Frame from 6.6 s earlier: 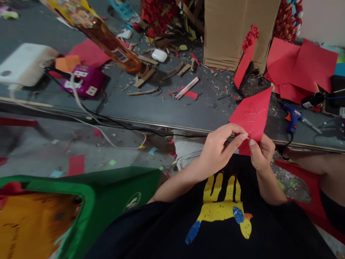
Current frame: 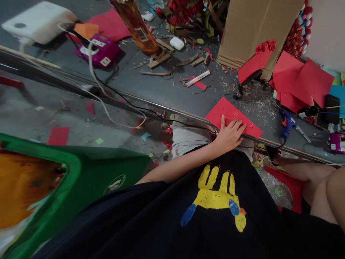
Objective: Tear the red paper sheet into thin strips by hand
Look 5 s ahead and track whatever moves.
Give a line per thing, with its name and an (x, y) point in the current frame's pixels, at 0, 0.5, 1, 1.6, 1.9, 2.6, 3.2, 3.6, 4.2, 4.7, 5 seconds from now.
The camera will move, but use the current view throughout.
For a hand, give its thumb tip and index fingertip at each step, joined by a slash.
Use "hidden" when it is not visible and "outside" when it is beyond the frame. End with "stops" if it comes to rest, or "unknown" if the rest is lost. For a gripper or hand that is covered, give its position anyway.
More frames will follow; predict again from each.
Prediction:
left hand: (242, 137)/(245, 126) (242, 138)/(246, 126) (242, 134)/(242, 127) (230, 130)/(224, 113) (242, 132)/(242, 115) (221, 130)/(223, 113) (220, 130)/(221, 116) (220, 132)/(220, 115) (217, 131)/(220, 117) (219, 122)/(219, 112) (219, 116)/(219, 117)

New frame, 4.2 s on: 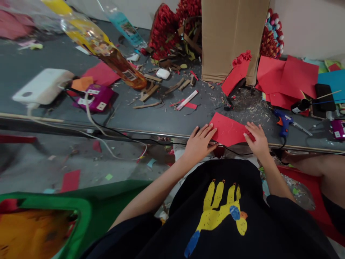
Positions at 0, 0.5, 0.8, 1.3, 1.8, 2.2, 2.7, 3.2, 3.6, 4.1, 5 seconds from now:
red paper sheet: (230, 131) (230, 130) (230, 130) (229, 130) (229, 131) (234, 134) (232, 133) (231, 136) (228, 135) (233, 107) (242, 114)
left hand: (216, 144)/(216, 129) (215, 135)/(214, 125) (214, 129)/(215, 129) (216, 129)/(216, 131) (212, 132)/(217, 129) (230, 131)/(228, 121) (230, 133)/(230, 127) (229, 136)/(228, 128) (227, 136)/(222, 119) (235, 128)/(237, 125) (239, 135)/(238, 134)
right hand: (245, 135)/(243, 127) (250, 136)/(250, 130) (250, 135)/(250, 130) (250, 135)/(250, 130) (251, 134)/(250, 129) (234, 124)/(232, 119) (244, 113)/(243, 110) (234, 128)/(232, 123) (231, 129)/(234, 131) (241, 130)/(239, 130) (240, 139)/(237, 138)

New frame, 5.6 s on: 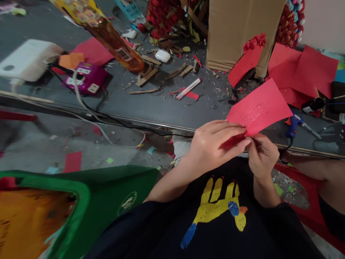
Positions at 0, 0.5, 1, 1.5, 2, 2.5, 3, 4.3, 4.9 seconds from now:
red paper sheet: (254, 114) (256, 121) (257, 125) (258, 129) (255, 132) (252, 128) (252, 128) (252, 131) (252, 131)
left hand: (247, 137)/(245, 134) (242, 135)/(244, 134) (238, 131)/(239, 133) (247, 145)/(248, 140) (244, 141)/(243, 141) (244, 140)/(245, 137) (244, 141)/(244, 137) (246, 141)/(246, 138) (245, 142)/(247, 137)
right hand: (245, 139)/(243, 139) (242, 139)/(241, 137) (247, 139)/(242, 134) (248, 145)/(238, 143) (245, 148)/(240, 139) (246, 142)/(242, 136) (243, 143)/(240, 136) (247, 142)/(244, 135) (246, 143)/(244, 135)

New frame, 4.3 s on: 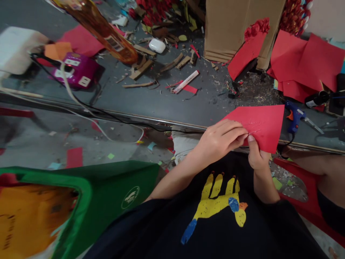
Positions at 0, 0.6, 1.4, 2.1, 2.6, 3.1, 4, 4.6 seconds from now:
red paper sheet: (253, 127) (253, 126) (250, 129) (252, 129) (251, 131) (253, 132) (250, 134) (249, 134)
left hand: (247, 136)/(247, 134) (246, 138)/(249, 133) (248, 135)/(247, 134) (246, 135)/(249, 132) (248, 135)/(248, 132) (249, 134)/(248, 134) (244, 129)/(246, 134) (243, 124)/(248, 124)
right hand: (247, 138)/(245, 131) (247, 139)/(245, 130) (250, 136)/(244, 133) (250, 136)/(245, 135) (249, 137)/(245, 139) (249, 137)/(244, 139) (246, 138)/(241, 136) (248, 136)/(245, 132)

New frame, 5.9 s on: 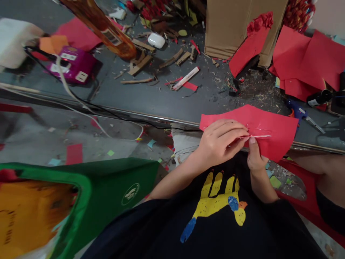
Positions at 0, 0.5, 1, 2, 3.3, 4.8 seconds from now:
red paper sheet: (254, 130) (254, 133) (254, 133) (255, 136) (253, 143) (258, 135)
right hand: (246, 141)/(245, 134) (247, 138)/(243, 135) (245, 138)/(242, 135) (248, 137)/(243, 135) (241, 145)/(237, 137) (252, 139)/(246, 141)

